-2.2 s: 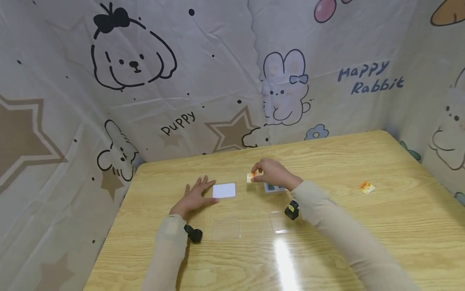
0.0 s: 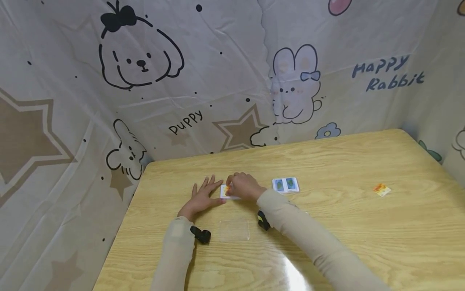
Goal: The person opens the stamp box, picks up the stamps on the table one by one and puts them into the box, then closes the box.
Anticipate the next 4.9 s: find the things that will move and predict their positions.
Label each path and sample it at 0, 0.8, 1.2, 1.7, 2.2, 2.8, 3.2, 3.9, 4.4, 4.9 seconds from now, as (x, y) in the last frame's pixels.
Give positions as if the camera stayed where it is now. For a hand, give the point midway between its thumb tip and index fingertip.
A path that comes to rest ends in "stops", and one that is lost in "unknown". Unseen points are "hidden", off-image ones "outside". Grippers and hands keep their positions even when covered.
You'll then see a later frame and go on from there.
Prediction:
orange and yellow stamp: (382, 190) (382, 190) (382, 190) (382, 190) (382, 190) (382, 190) (384, 189) (381, 189) (371, 188) (344, 179)
right hand: (227, 188) (252, 180) (281, 176) (316, 175) (346, 179) (372, 184) (378, 186) (379, 187) (368, 186) (342, 178)

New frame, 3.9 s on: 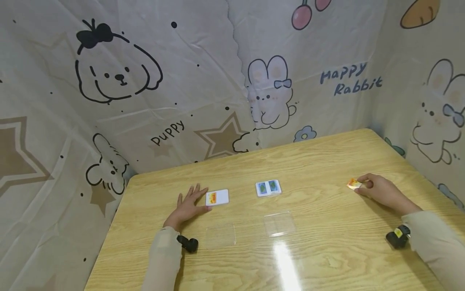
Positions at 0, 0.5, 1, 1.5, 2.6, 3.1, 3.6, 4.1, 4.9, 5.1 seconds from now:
orange and yellow stamp: (354, 184) (345, 184) (320, 178) (288, 171) (246, 182) (233, 189) (224, 194) stops
right hand: (352, 183) (342, 182) (318, 177) (288, 172) (246, 181) (234, 187) (225, 192) (223, 194) (225, 198) (226, 205)

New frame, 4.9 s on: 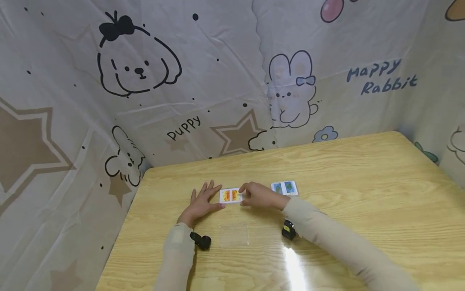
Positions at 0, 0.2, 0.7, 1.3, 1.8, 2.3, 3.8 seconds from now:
clear plastic box lid: (235, 235) (235, 235) (235, 235) (235, 235) (236, 229) (235, 207) (231, 196)
right hand: (239, 197) (240, 205) (239, 222) (240, 233) (242, 223) (240, 204) (236, 192)

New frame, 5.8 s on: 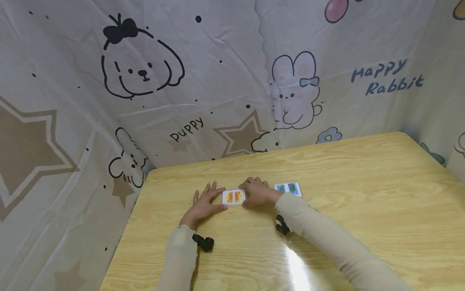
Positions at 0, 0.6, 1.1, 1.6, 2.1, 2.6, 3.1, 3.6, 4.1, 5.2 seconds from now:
clear plastic box lid: hidden hidden (299, 229) (299, 229) (299, 229) (299, 229) (299, 229) (299, 226) (293, 197) (287, 191)
left hand: (226, 195) (226, 195) (236, 185) (266, 183) (278, 186) stops
right hand: (239, 194) (243, 191) (259, 189) (283, 199) (300, 213) (302, 225) (300, 228) (301, 221) (296, 195) (289, 189)

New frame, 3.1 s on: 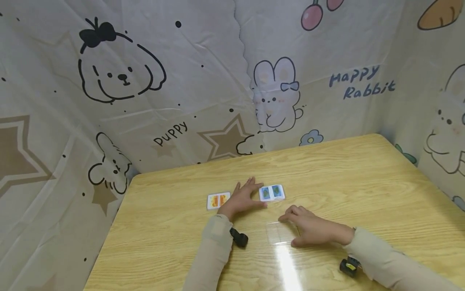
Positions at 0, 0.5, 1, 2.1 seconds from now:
clear plastic box lid: (282, 231) (281, 228) (276, 199) (271, 193)
right hand: (283, 229) (284, 222) (279, 197) (273, 190)

